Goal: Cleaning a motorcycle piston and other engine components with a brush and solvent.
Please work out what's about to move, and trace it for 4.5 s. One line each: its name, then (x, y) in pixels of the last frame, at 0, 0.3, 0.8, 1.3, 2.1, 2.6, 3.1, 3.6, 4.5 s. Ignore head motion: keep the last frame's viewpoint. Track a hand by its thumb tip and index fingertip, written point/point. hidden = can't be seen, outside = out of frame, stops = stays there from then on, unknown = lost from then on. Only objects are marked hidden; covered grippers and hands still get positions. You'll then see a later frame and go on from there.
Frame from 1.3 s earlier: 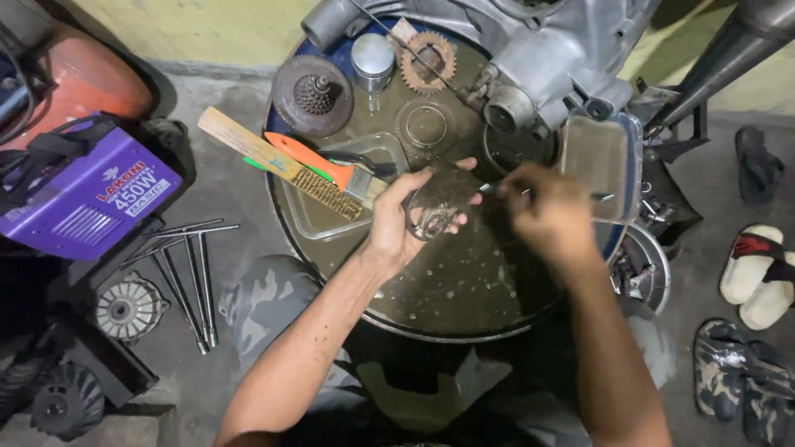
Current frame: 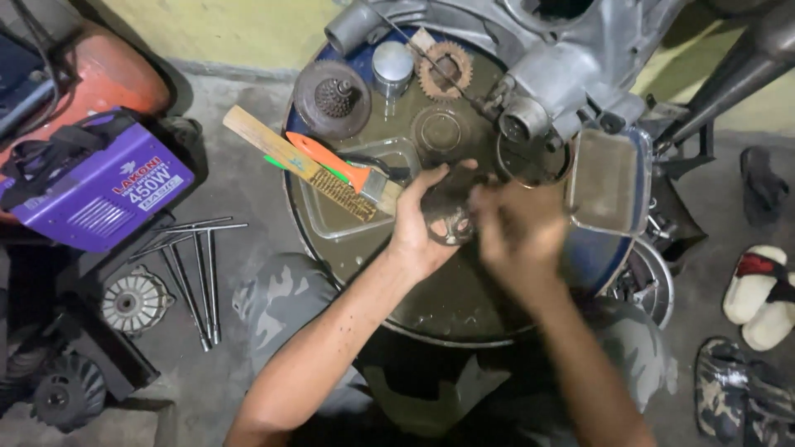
dark greasy metal engine part: (452, 209) (450, 207) (445, 205) (450, 197) (446, 203) (453, 198) (456, 207) (457, 210) (463, 224)
small black-handled brush: (503, 202) (485, 213) (484, 219) (464, 234) (486, 205) (457, 220) (535, 196) (538, 180) (541, 174)
left hand: (447, 168)/(473, 162) (448, 168)/(476, 161) (437, 171)/(464, 162) (439, 162)/(473, 158) (435, 169)/(470, 154) (447, 174)/(481, 163) (459, 183)/(478, 171) (457, 183)/(475, 177) (467, 166)/(492, 201)
right hand: (484, 195)/(480, 206) (479, 198)/(471, 208) (477, 205)/(470, 211) (443, 227)/(441, 242) (489, 197)/(484, 207) (444, 222)/(447, 245) (526, 206)/(497, 200) (511, 194)/(504, 193) (519, 179)/(516, 189)

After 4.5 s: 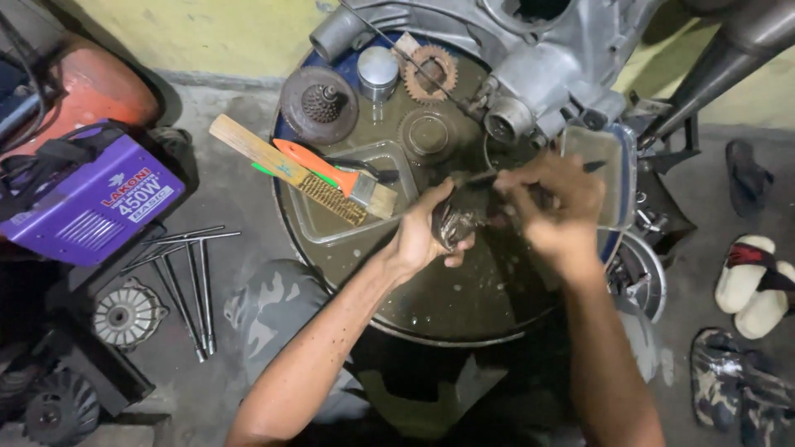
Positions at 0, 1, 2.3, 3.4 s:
dark greasy metal engine part: (453, 225) (455, 205) (460, 220) (451, 219)
small black-handled brush: (528, 174) (546, 175) (516, 223) (507, 204)
left hand: (455, 168)/(481, 202) (436, 176)/(486, 170) (453, 182)/(476, 176) (466, 202)/(476, 177)
right hand: (507, 179)/(504, 189) (544, 171)/(543, 168) (478, 226)/(473, 223) (474, 202)/(476, 204)

